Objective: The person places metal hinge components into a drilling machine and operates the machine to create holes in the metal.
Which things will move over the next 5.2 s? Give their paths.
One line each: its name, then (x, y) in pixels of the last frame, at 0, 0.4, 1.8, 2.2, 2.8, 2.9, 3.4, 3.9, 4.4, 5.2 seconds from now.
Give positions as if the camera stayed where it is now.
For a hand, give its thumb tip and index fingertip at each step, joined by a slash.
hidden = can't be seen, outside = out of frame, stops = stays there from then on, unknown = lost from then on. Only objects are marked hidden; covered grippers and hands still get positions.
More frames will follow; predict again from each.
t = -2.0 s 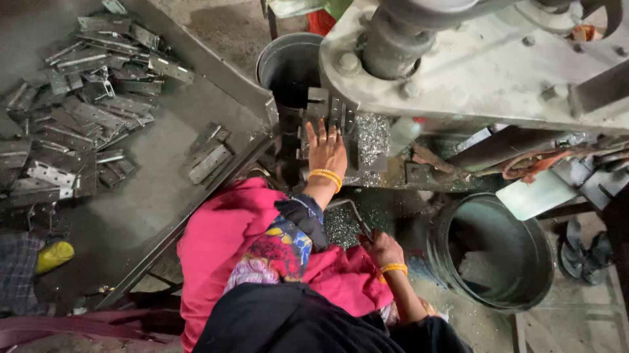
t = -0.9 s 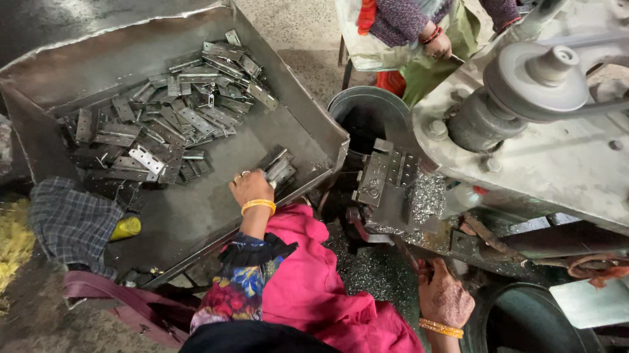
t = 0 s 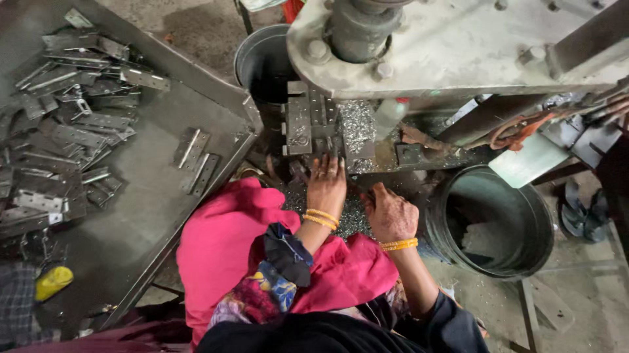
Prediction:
bent metal drill lever: (360, 192) (355, 187) (349, 198) (355, 195) (358, 195) (356, 197) (357, 198) (354, 208) (356, 192) (358, 185)
steel hinge: (329, 150) (321, 120) (317, 119) (316, 112) (321, 113) (320, 110) (320, 106) (318, 109) (325, 135) (333, 146)
left hand: (342, 175)/(342, 158) (334, 147)/(324, 130) (324, 134)/(318, 120) (322, 132)/(319, 119) (323, 139)/(320, 123) (323, 137)/(320, 121) (322, 140)/(321, 124) (322, 131)/(319, 115) (325, 164)/(324, 146) (327, 165)/(325, 152)
right hand: (364, 199)/(376, 192) (359, 207)/(374, 194) (355, 212)/(366, 215) (357, 212)/(370, 218) (362, 211)/(374, 211) (361, 212)/(377, 220) (360, 214)/(370, 221) (357, 225)/(371, 226) (362, 206)/(376, 197) (356, 203)/(373, 188)

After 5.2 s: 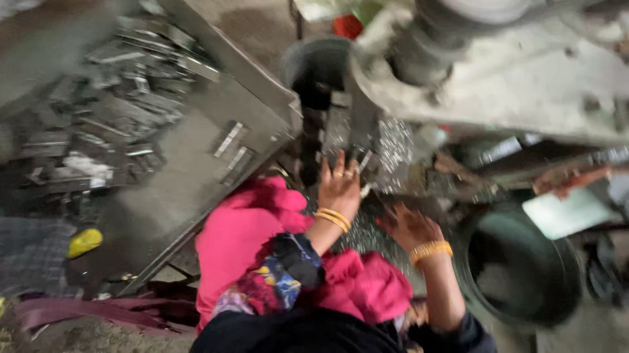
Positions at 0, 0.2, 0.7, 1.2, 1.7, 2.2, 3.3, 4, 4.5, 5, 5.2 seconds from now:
bent metal drill lever: (381, 204) (378, 212) (376, 218) (375, 221) (373, 222) (373, 220) (374, 210) (373, 208) (374, 210) (383, 208) (385, 210)
steel hinge: (362, 162) (357, 154) (358, 144) (356, 140) (354, 131) (356, 122) hidden hidden hidden hidden hidden
steel hinge: (228, 138) (228, 138) (228, 138) (228, 138) (228, 138) (228, 138) (223, 147) (229, 137) (237, 141) (364, 167) (367, 152)
left hand: (354, 180)/(353, 166) (364, 175)/(350, 155) (364, 165)/(349, 144) (357, 158)/(350, 138) (358, 155)/(352, 137) (353, 151)/(353, 133) (231, 164)/(200, 151) (228, 148)/(224, 145) (233, 149)/(228, 135) (368, 194)/(372, 183) (365, 186)/(375, 167)
right hand: (377, 221)/(395, 209) (373, 228)/(392, 216) (377, 235)/(389, 238) (377, 236)/(391, 246) (373, 238)/(385, 241) (373, 237)/(384, 238) (383, 218)/(400, 218) (386, 219)/(400, 220) (385, 223)/(398, 217) (386, 220)/(402, 217) (383, 225)/(400, 213)

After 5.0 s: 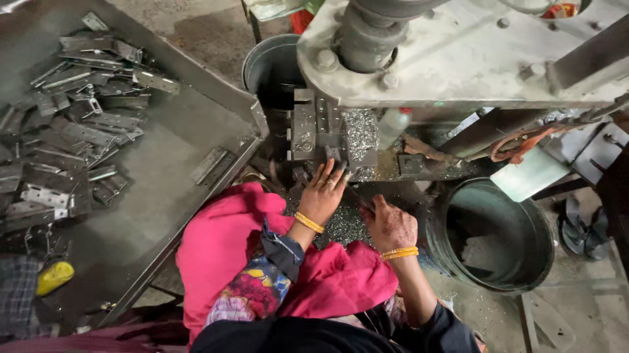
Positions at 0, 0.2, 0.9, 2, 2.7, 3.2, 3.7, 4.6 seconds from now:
bent metal drill lever: (360, 198) (362, 200) (358, 213) (355, 210) (359, 213) (353, 199) (356, 210) (357, 206)
steel hinge: (334, 160) (336, 145) (325, 133) (330, 134) (323, 132) (320, 129) (325, 128) (327, 120)
left hand: (343, 186)/(346, 174) (341, 179)/(349, 158) (335, 162)/(323, 141) (330, 157)/(324, 138) (322, 159)/(317, 144) (324, 156)/(318, 141) (324, 157)/(323, 139) (316, 148)/(320, 129)
right hand: (363, 209)/(379, 204) (361, 214)/(378, 201) (362, 232)/(374, 234) (358, 224)/(371, 223) (361, 223)/(373, 225) (360, 215)/(371, 209) (361, 225)/(375, 226) (357, 227)/(370, 230)

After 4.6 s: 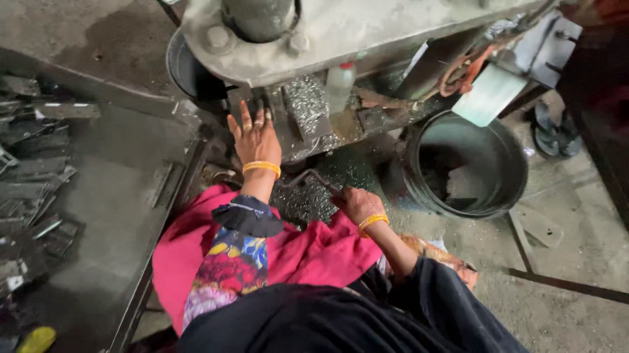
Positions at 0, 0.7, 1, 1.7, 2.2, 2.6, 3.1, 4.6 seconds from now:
bent metal drill lever: (325, 183) (323, 187) (322, 190) (320, 182) (323, 193) (322, 189) (327, 194) (315, 170)
steel hinge: (263, 106) (263, 112) (261, 113) (261, 112) (267, 117) (263, 113) (264, 112) (267, 127)
left hand: (266, 137)/(264, 116) (268, 138)/(265, 118) (266, 140)/(264, 118) (272, 142)/(266, 122) (273, 140)/(269, 121) (271, 136)/(266, 115) (277, 133)/(269, 115) (288, 152)/(269, 135)
right hand: (330, 204)/(345, 203) (329, 202)/(344, 201) (327, 203)/(342, 202) (328, 200)/(341, 198) (330, 207)/(343, 206) (333, 204)/(345, 202) (336, 208)/(347, 203) (320, 188)/(339, 177)

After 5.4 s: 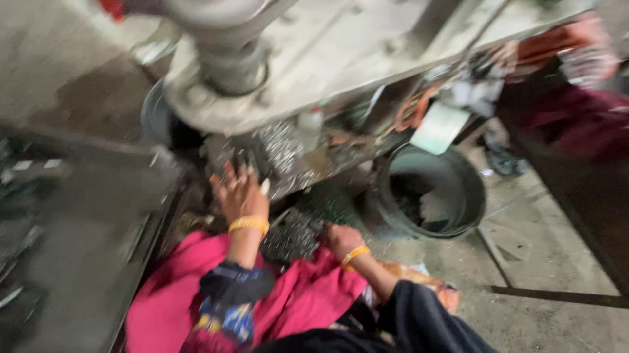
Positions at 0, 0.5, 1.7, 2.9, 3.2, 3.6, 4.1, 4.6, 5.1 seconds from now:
bent metal drill lever: (313, 220) (303, 225) (310, 217) (317, 215) (307, 213) (309, 220) (318, 208) (309, 212) (302, 204)
steel hinge: (246, 160) (241, 165) (244, 157) (236, 186) hidden hidden hidden hidden hidden
left hand: (265, 181)/(248, 167) (259, 183)/(241, 167) (253, 182)/(248, 167) (257, 210)/(239, 189) (300, 266)/(290, 254) (304, 262)/(296, 263) (307, 268)/(305, 267) (313, 261)/(314, 259) (327, 256)/(325, 255)
right hand: (317, 239)/(327, 236) (311, 240)/(325, 237) (316, 233)/(330, 228) (325, 233)/(337, 222) (321, 224)/(326, 215) (315, 256)/(315, 235) (319, 300)/(320, 277) (330, 226)/(333, 205) (320, 215)/(315, 201)

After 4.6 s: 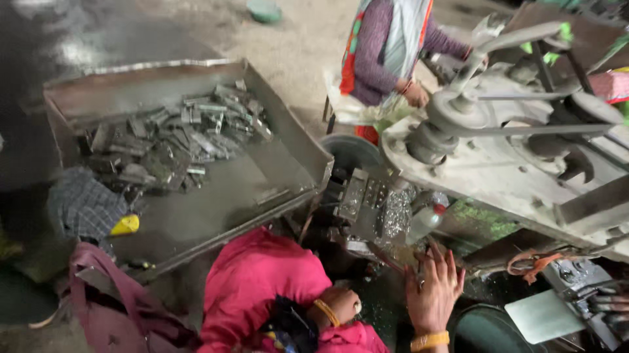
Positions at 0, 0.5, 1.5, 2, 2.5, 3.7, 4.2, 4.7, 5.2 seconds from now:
bent metal drill lever: (389, 261) (378, 259) (384, 254) (381, 257) (379, 262) (379, 267) (378, 276) (370, 280) (364, 271)
steel hinge: (272, 194) (272, 194) (272, 194) (274, 193) (270, 188) (356, 221) (359, 204) (359, 201) (361, 194)
left hand: (356, 307)/(356, 308) (365, 316)/(363, 315) (342, 257)/(340, 250) (275, 204)/(264, 182) (269, 195)/(268, 191) (363, 241)/(355, 228) (362, 220)/(359, 208) (360, 220)/(358, 204) (362, 216)/(361, 202)
right hand: (410, 271)/(423, 258) (395, 270)/(398, 258) (399, 254)/(404, 258) (397, 258)/(399, 252) (395, 257)/(395, 255) (390, 265)/(393, 259) (378, 282)/(387, 278) (374, 291)/(386, 291) (374, 283)/(381, 283)

